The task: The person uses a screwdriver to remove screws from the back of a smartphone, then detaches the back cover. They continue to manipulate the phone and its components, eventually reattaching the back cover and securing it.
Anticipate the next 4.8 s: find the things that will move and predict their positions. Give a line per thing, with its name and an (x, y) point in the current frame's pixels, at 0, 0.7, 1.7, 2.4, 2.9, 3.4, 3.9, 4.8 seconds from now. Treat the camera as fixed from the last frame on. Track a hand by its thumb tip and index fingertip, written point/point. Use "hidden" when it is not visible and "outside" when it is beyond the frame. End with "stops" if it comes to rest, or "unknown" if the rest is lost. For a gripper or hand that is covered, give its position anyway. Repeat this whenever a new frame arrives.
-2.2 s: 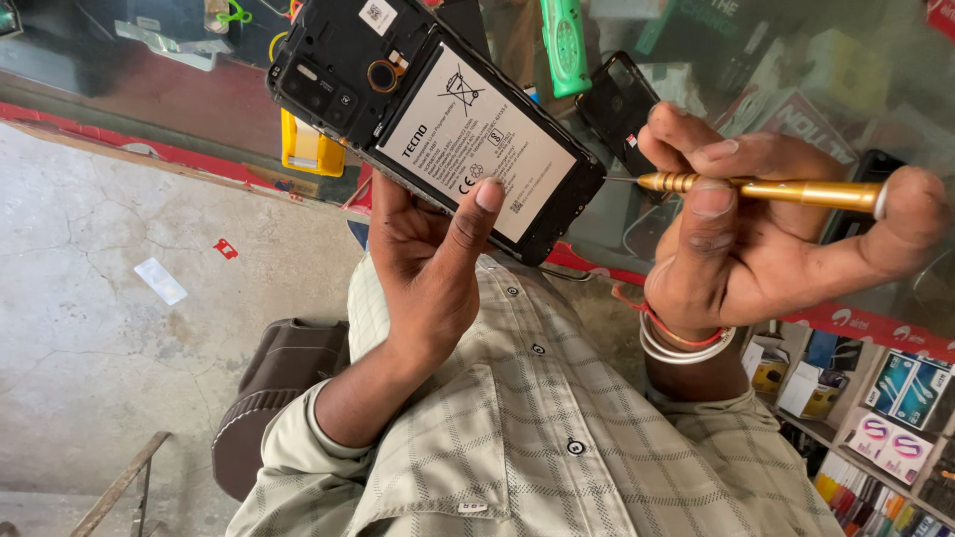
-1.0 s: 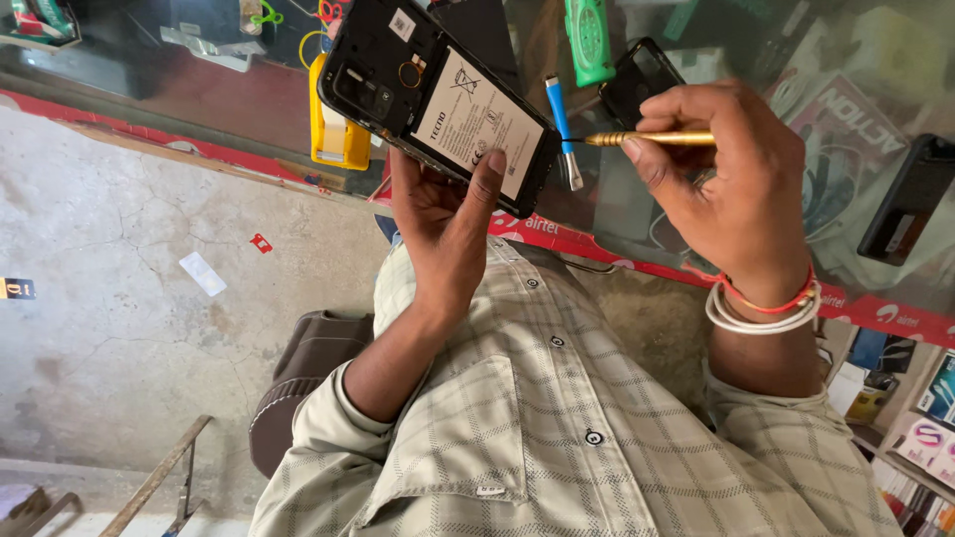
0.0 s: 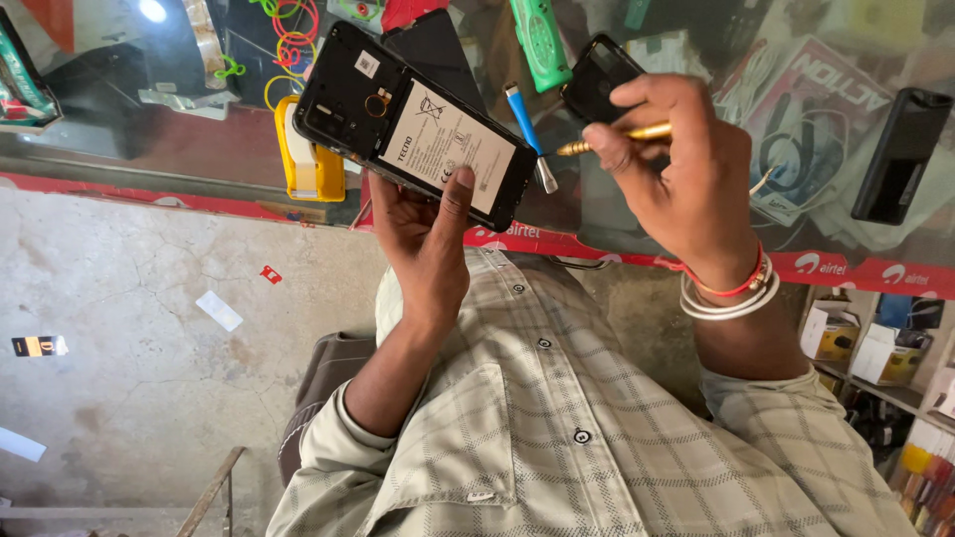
opened Tecno smartphone with exposed battery: (415, 125) (408, 119) (475, 138) (476, 152) (466, 146) (452, 149) (459, 164) (459, 152)
gold precision screwdriver: (627, 137) (696, 119) (780, 173) (633, 324) (615, 311) (598, 338) (740, 271) (680, 296)
left hand: (459, 173)/(414, 135) (444, 171)/(397, 123) (470, 220)/(464, 141) (475, 219)/(470, 136) (483, 226)/(471, 153) (468, 225)/(453, 146) (469, 247)/(462, 161) (469, 228)/(458, 146)
right hand: (592, 132)/(625, 95) (668, 107)/(744, 60) (699, 164)/(871, 106) (582, 276)/(676, 286) (562, 276)/(645, 250) (554, 297)/(589, 297) (716, 264)/(771, 239) (689, 285)/(787, 320)

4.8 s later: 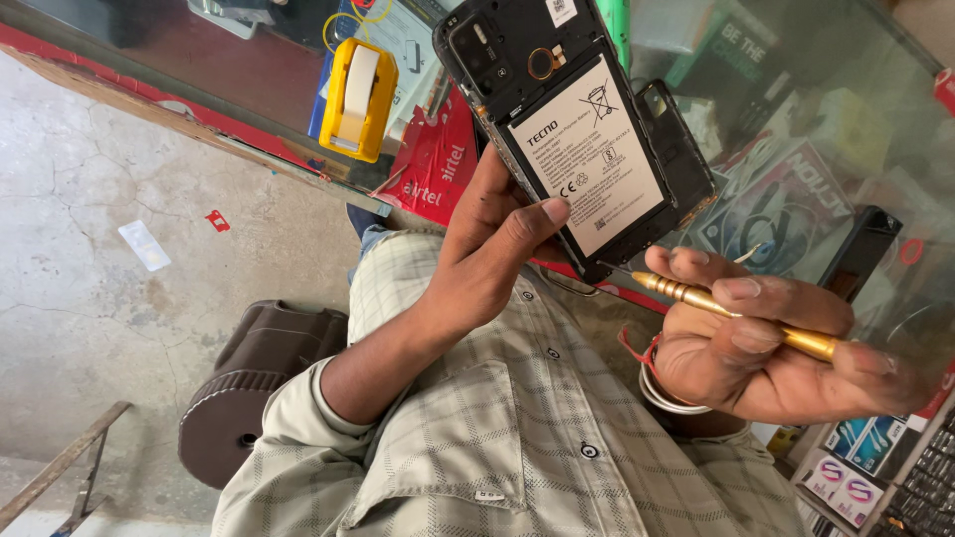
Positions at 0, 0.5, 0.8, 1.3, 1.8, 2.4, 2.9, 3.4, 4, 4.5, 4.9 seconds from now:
opened Tecno smartphone with exposed battery: (560, 127) (529, 102) (501, 109) (502, 117) stops
gold precision screwdriver: (739, 315) (698, 238) (655, 235) (636, 233) (655, 228) (631, 232) (793, 172) (695, 165) stops
small SIM tray with red and white card: hidden (660, 164) (660, 164) (660, 164) (660, 164) (660, 164) (660, 164) (660, 164) (666, 151) (673, 144) (680, 134)
left hand: (549, 203)/(554, 122) (539, 186)/(524, 110) (515, 183)/(499, 128) (509, 177)/(498, 129) (513, 174)/(508, 137) (509, 169)/(500, 130) (509, 171)/(499, 122) stops
right hand: (740, 309)/(856, 350) (685, 266)/(776, 236) (629, 231)/(659, 216) (613, 245)/(640, 207) (611, 242)/(666, 199) (606, 237)/(633, 199) (756, 159)/(805, 122) (677, 154)/(736, 109) (671, 164)/(726, 101) (673, 163)/(736, 107) (672, 156)/(736, 106)

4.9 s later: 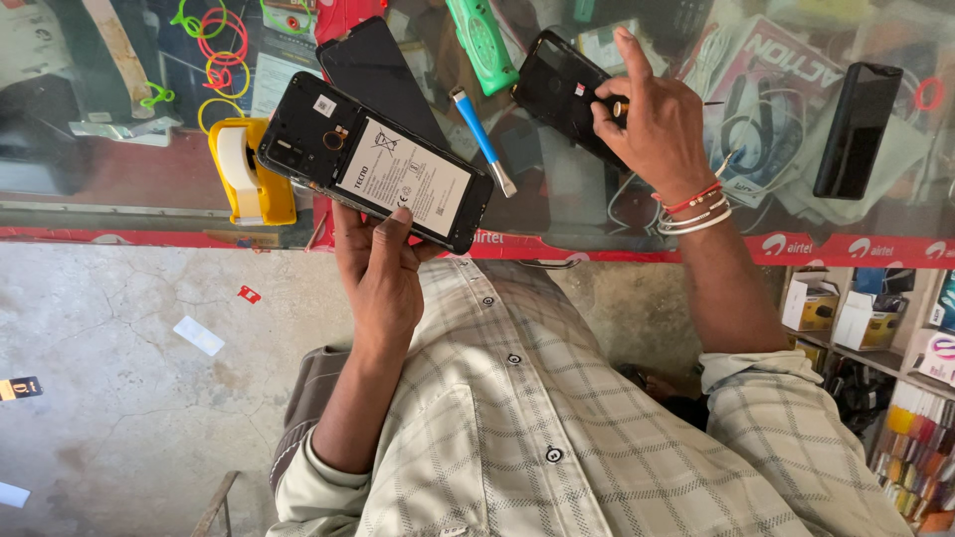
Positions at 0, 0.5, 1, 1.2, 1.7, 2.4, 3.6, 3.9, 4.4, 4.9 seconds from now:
opened Tecno smartphone with exposed battery: (376, 163) (382, 163) (446, 188) (460, 208) (516, 240) (523, 279) (531, 267) stops
gold precision screwdriver: (622, 109) (612, 118) (596, 110) (638, 82) (638, 193) (596, 203) (731, 137) (613, 205) (643, 153) (616, 164)
left hand: (396, 209)/(371, 167) (402, 216)/(376, 167) (446, 256)/(440, 191) (451, 273)/(448, 199) (496, 304)/(501, 233) (511, 336)/(509, 243) (510, 315)/(524, 237) (511, 318)/(524, 239) (512, 317)/(524, 239) (512, 325)/(521, 237)
right hand: (596, 104)/(629, 34) (588, 107)/(608, 42) (587, 94)/(590, 47) (617, 85)/(652, 30) (571, 173)/(702, 115) (526, 199)/(642, 91) (733, 125)/(904, 56) (595, 201)/(701, 193) (571, 176)/(784, 151) (553, 179)/(730, 163)

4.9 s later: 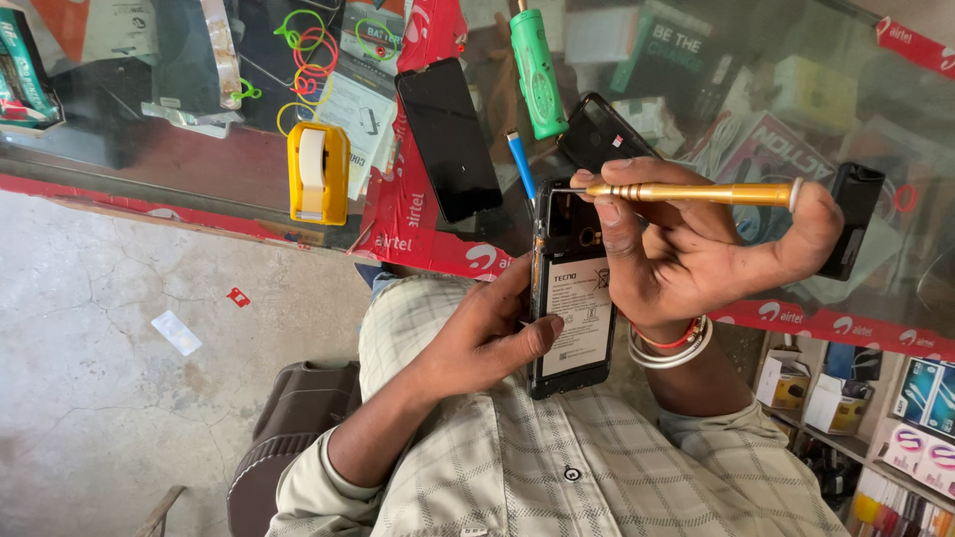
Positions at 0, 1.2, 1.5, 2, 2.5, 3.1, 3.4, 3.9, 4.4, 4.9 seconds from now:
opened Tecno smartphone with exposed battery: (575, 283) (558, 260) (549, 256) (549, 253) (568, 259) (545, 259) (488, 224) (192, 161) (451, 186) (506, 235)
gold precision screwdriver: (686, 192) (650, 186) (637, 184) (633, 184) (661, 187) (615, 184) (840, 116) (662, 177) (631, 179) (680, 153)
left hand: (558, 328)/(570, 253) (545, 305)/(539, 233) (539, 300)/(531, 224) (540, 299)/(528, 220) (560, 307)/(551, 226) (539, 300)/(523, 219) (479, 268)/(474, 228) (215, 222)/(162, 154) (445, 232)/(431, 175) (489, 292)/(496, 227)
right hand: (621, 201)/(790, 198) (659, 170)/(750, 144) (636, 181)/(676, 147) (611, 182)/(653, 150) (633, 196)/(670, 159) (588, 199)/(635, 144) (740, 122)/(841, 51) (635, 178)/(688, 108) (628, 177)/(643, 122) (669, 158)/(701, 115)

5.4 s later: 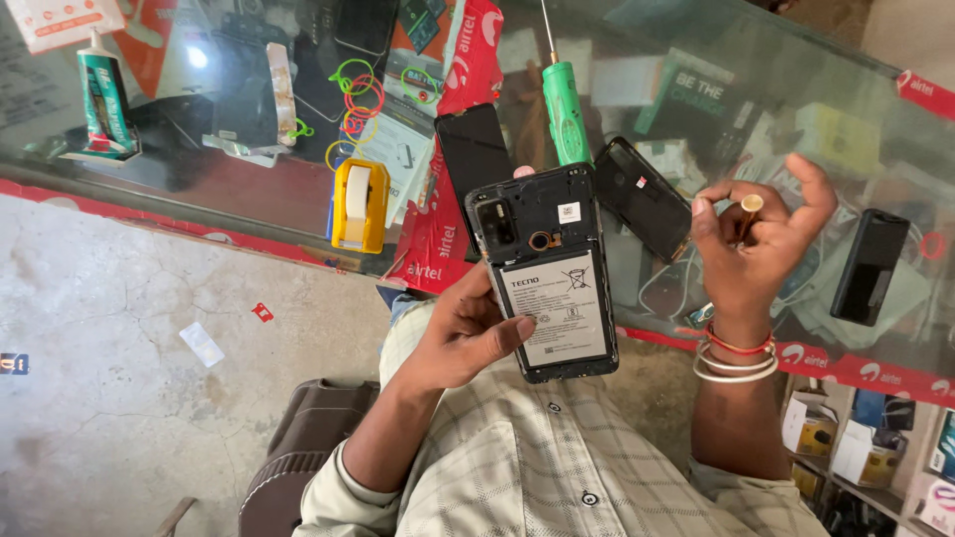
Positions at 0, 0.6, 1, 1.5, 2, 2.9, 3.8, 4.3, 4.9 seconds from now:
opened Tecno smartphone with exposed battery: (543, 273) (541, 274) (555, 286) (562, 288) (563, 285) (556, 281) (552, 277) stops
gold precision screwdriver: (749, 209) (722, 245) (695, 262) (673, 272) (671, 247) (672, 190) (653, 189) (643, 183) (647, 191)
left hand: (526, 324)/(541, 259) (530, 323)/(535, 257) (545, 346)/(547, 288) (551, 348)/(551, 297) (551, 345)/(547, 287) (546, 319)/(549, 263) (549, 317)/(544, 262) stops
right hand: (697, 204)/(786, 173) (648, 224)/(770, 178) (632, 217)/(783, 182) (628, 217)/(768, 212) (617, 201)/(752, 152) (678, 184)/(752, 168) (640, 186)/(712, 140) (638, 179)/(675, 132) (636, 196)/(659, 158)

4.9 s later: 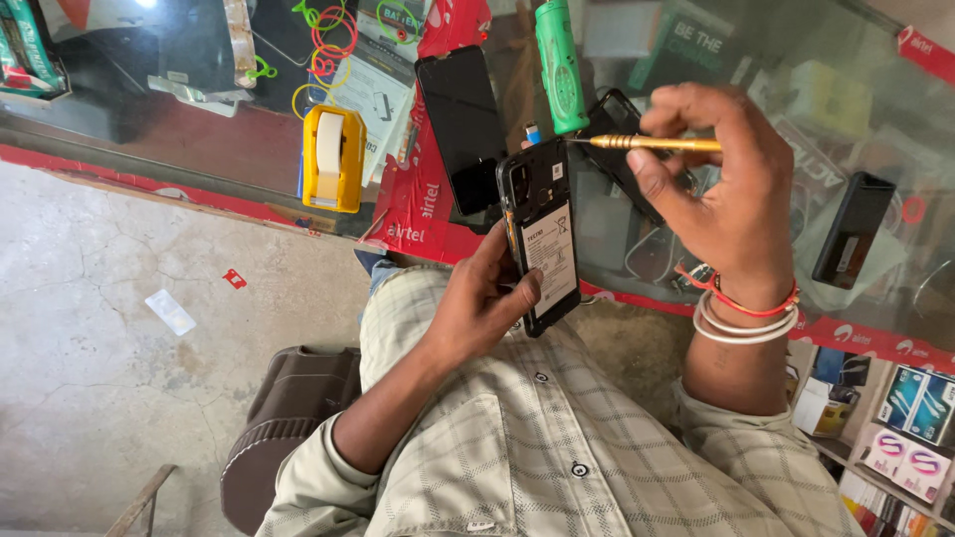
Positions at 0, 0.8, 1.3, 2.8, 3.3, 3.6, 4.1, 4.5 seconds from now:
opened Tecno smartphone with exposed battery: (540, 236) (462, 197) (419, 179) (423, 185) (453, 195) (496, 147) (462, 133) (462, 133)
gold precision screwdriver: (657, 143) (618, 168) (561, 178) stops
black phone back cover: (622, 155) (622, 155) (622, 155) (622, 155) (662, 151) (564, 219) (498, 241) (495, 248)
left hand: (540, 279)/(532, 218) (470, 233)/(456, 188) (425, 219)/(409, 177) (424, 210)/(402, 169) (471, 222)/(462, 182) (482, 260)/(509, 181) (426, 277)/(479, 171) (422, 274)/(480, 168)
right hand: (641, 151)/(670, 106) (614, 167)/(625, 156) (722, 151)/(708, 122) (703, 130)/(709, 117) (691, 162)/(700, 158) (617, 212)/(624, 202) (564, 225)/(571, 208) (562, 222)/(570, 206)

